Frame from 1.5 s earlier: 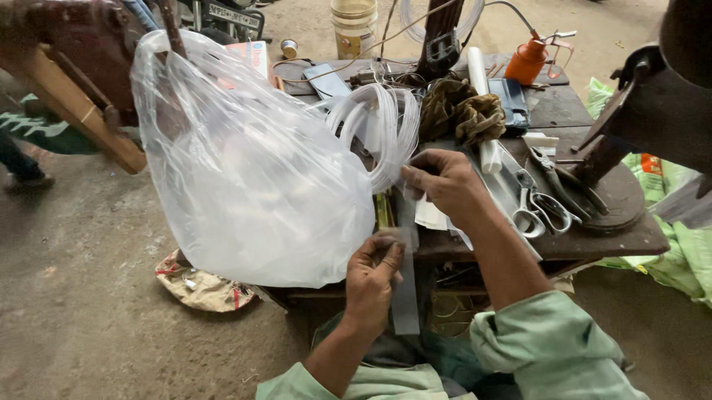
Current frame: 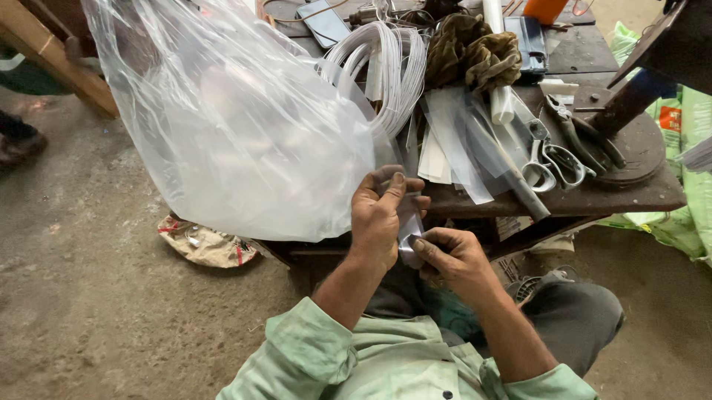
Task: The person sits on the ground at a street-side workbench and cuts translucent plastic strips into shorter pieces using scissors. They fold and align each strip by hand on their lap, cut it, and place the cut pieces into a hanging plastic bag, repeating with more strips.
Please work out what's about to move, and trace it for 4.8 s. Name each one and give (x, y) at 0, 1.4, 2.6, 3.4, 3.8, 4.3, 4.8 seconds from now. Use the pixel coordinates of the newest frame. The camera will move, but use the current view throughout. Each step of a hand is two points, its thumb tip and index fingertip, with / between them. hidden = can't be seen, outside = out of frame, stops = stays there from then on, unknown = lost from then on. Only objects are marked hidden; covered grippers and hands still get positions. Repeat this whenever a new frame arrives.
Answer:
large metal scissors: (540, 142) (540, 142) (586, 198) (522, 195) (525, 196) (530, 199) (554, 139)
long translucent plastic strip: (384, 150) (416, 188) (406, 133) (403, 145) (402, 144) (402, 130) (404, 140)
short translucent plastic piece: (409, 228) (449, 276) (397, 269) (387, 269) (383, 269) (382, 271) (400, 250)
left hand: (398, 176)/(398, 172) (436, 219)/(443, 221) (410, 196)/(415, 185) (412, 198)/(419, 189) (409, 198)/(416, 194) (411, 203)/(418, 196) (408, 199)/(412, 209)
right hand: (418, 242)/(412, 252) (457, 299)/(456, 310) (607, 246)/(600, 240) (572, 244)/(571, 224) (577, 240)/(582, 225) (578, 239)/(584, 229) (563, 179)/(575, 188)

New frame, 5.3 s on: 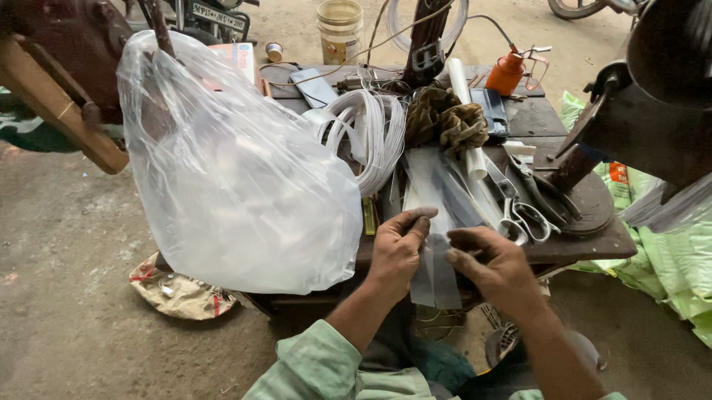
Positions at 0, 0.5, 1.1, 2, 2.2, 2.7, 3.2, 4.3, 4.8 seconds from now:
long translucent plastic strip: (392, 198) (402, 186) (413, 173) (388, 216) (386, 215) (381, 209) (381, 211) (386, 215) (383, 221)
short translucent plastic piece: (424, 272) (410, 264) (409, 273) (437, 307) (435, 293) (420, 296) (421, 299) (421, 301) (408, 327)
short translucent plastic piece: (445, 272) (433, 187) (436, 198) hidden hidden hidden hidden hidden hidden
left hand: (428, 220)/(436, 214) (403, 218)/(407, 222) (403, 232)/(409, 232) (425, 249)/(429, 255) (422, 250)/(422, 251) (408, 244)/(384, 220) (412, 247)/(410, 240) (403, 242)/(412, 243) (398, 256)/(406, 260)
right hand: (455, 258)/(453, 242) (425, 161)/(449, 141) (475, 185)/(481, 178) (453, 338)/(457, 325) (466, 301)/(454, 285) (433, 322)/(424, 313) (431, 328)/(425, 319) (432, 337)/(433, 351) (519, 244)/(531, 241)

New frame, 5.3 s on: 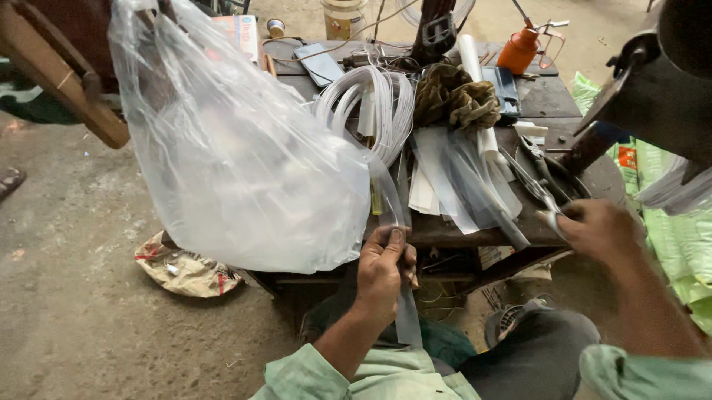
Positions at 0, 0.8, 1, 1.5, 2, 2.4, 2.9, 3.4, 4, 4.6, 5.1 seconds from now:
large metal scissors: (543, 194) (504, 236) (502, 236) (499, 236) (541, 187) (528, 173) stops
long translucent plastic strip: (386, 189) (397, 183) (396, 182) (397, 182) (395, 173) (395, 173) (395, 173) (390, 172) (399, 190) (397, 198) (393, 202)
short translucent plastic piece: (406, 302) (390, 306) (386, 306) (382, 308) (390, 286) (420, 241) (420, 222) (414, 249) (466, 268) (447, 272) (434, 270)
short translucent plastic piece: hidden hidden hidden hidden (393, 269) (432, 240) (451, 177) hidden hidden hidden hidden
left hand: (398, 233)/(407, 234) (399, 230)/(410, 237) (398, 231)/(407, 239) (396, 232)/(405, 238) (391, 229)/(391, 236) (417, 193)/(427, 197) (413, 192)/(423, 191) (393, 194)/(398, 189) (440, 214)/(442, 209) (431, 223)/(392, 194) (416, 223)/(414, 216)
right hand: (548, 216)/(563, 216) (549, 273)/(546, 261) (549, 273)/(550, 261) (540, 272)/(542, 263) (545, 227)/(559, 232) (526, 199)/(542, 189) (454, 161)/(463, 162) (405, 177)/(403, 178) (484, 279)/(472, 277) (454, 291)/(449, 286) (443, 292)/(439, 299)

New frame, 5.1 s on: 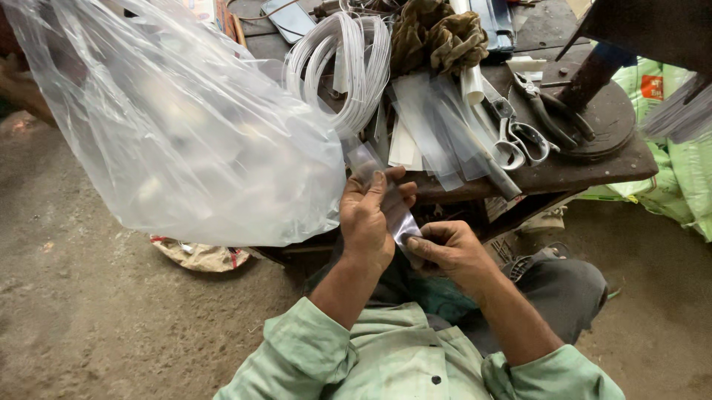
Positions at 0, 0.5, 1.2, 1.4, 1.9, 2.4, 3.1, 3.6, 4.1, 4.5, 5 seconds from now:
large metal scissors: (506, 117) (506, 117) (506, 117) (506, 117) (506, 117) (506, 117) (534, 133) (503, 205) (466, 195) (461, 195) (503, 127)
long translucent plastic strip: (360, 156) (355, 154) (358, 154) (358, 154) (359, 154) (367, 165) (369, 152) (364, 148) (355, 136) stops
short translucent plastic piece: (400, 220) (400, 219) (402, 221) (402, 220) (404, 227) (412, 259) (380, 260) (373, 258) (359, 265) (356, 265) (362, 256)
left hand: (377, 173)/(377, 167) (374, 173)/(381, 168) (375, 172)/(384, 171) (376, 173)/(385, 170) (376, 174)/(388, 172) (386, 196)/(395, 196) (380, 192)/(391, 199) (379, 191)/(389, 200) (370, 194)/(381, 201) (367, 194)/(379, 200) (362, 196)/(367, 203)
right hand: (410, 241)/(409, 249) (412, 243)/(412, 252) (413, 242)/(417, 257) (413, 245)/(417, 257) (418, 259)/(419, 268) (492, 203)/(497, 195) (547, 163)/(561, 167) (562, 245)/(562, 225) (515, 229)/(520, 217) (516, 229)/(525, 215) (528, 165)/(529, 165)

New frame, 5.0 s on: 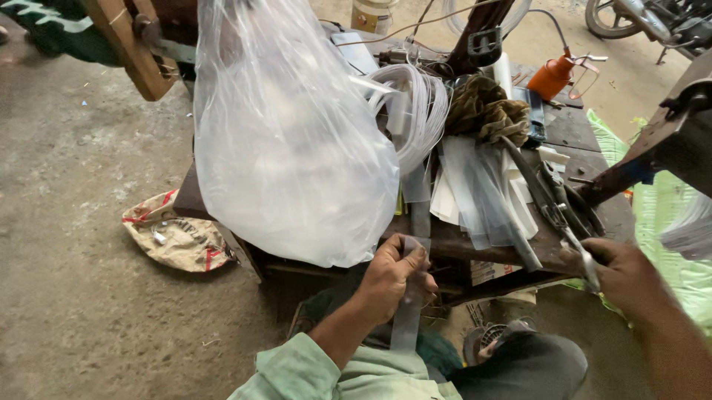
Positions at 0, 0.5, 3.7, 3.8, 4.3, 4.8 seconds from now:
large metal scissors: (560, 217) (552, 204) stops
long translucent plastic strip: (416, 183) (416, 183) hidden hidden (429, 200) (426, 207)
short translucent plastic piece: (408, 306) (454, 277) (411, 70) (438, 101) (456, 300) (442, 298)
short translucent plastic piece: (413, 283) (464, 270) hidden hidden hidden hidden
left hand: (422, 246)/(422, 254) (455, 226)/(462, 233) (413, 55)/(415, 56) (429, 76)/(433, 75) (455, 236)/(462, 239) (446, 240)/(430, 218)
right hand: (568, 255)/(565, 254) (517, 255)/(519, 240) unknown

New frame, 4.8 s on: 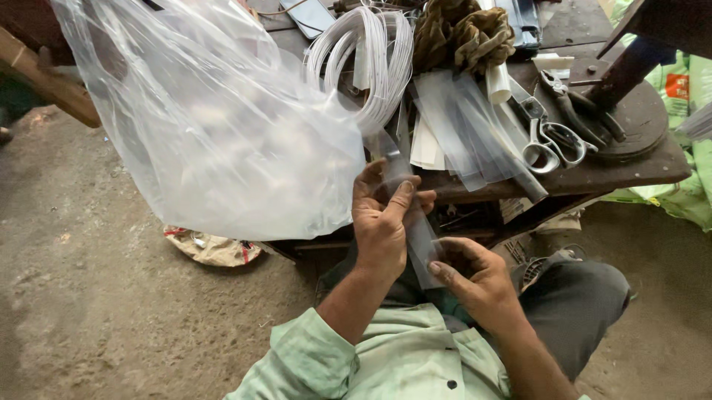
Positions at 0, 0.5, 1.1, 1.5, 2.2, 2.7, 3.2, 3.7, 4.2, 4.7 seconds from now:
large metal scissors: (536, 117) (536, 117) (536, 117) (536, 117) (536, 117) (536, 117) (536, 117) (536, 117) (548, 116) (566, 219)
long translucent plastic strip: (389, 153) (390, 157) (388, 161) (391, 162) (392, 162) (392, 162) (392, 165) (393, 172) (372, 153) (380, 162)
short translucent plastic piece: (421, 242) (422, 239) (419, 238) (420, 238) (421, 239) (421, 239) (418, 244) (419, 279) (399, 273) (383, 290)
left hand: (408, 183)/(390, 165) (412, 186)/(413, 185) (403, 185)/(412, 189) (403, 186)/(413, 189) (406, 186)/(414, 187) (408, 187)/(415, 188) (401, 187)/(413, 191) (408, 211)/(414, 213) (387, 205)/(392, 200) (385, 218)/(393, 213)
right hand: (435, 266)/(433, 250) (434, 266)/(428, 258) (428, 260)/(421, 269) (429, 261)/(421, 272) (429, 262)/(422, 272) (427, 264)/(422, 275) (427, 269)/(424, 280) (543, 166)/(552, 161) (548, 140)/(578, 137) (606, 254)/(599, 221)

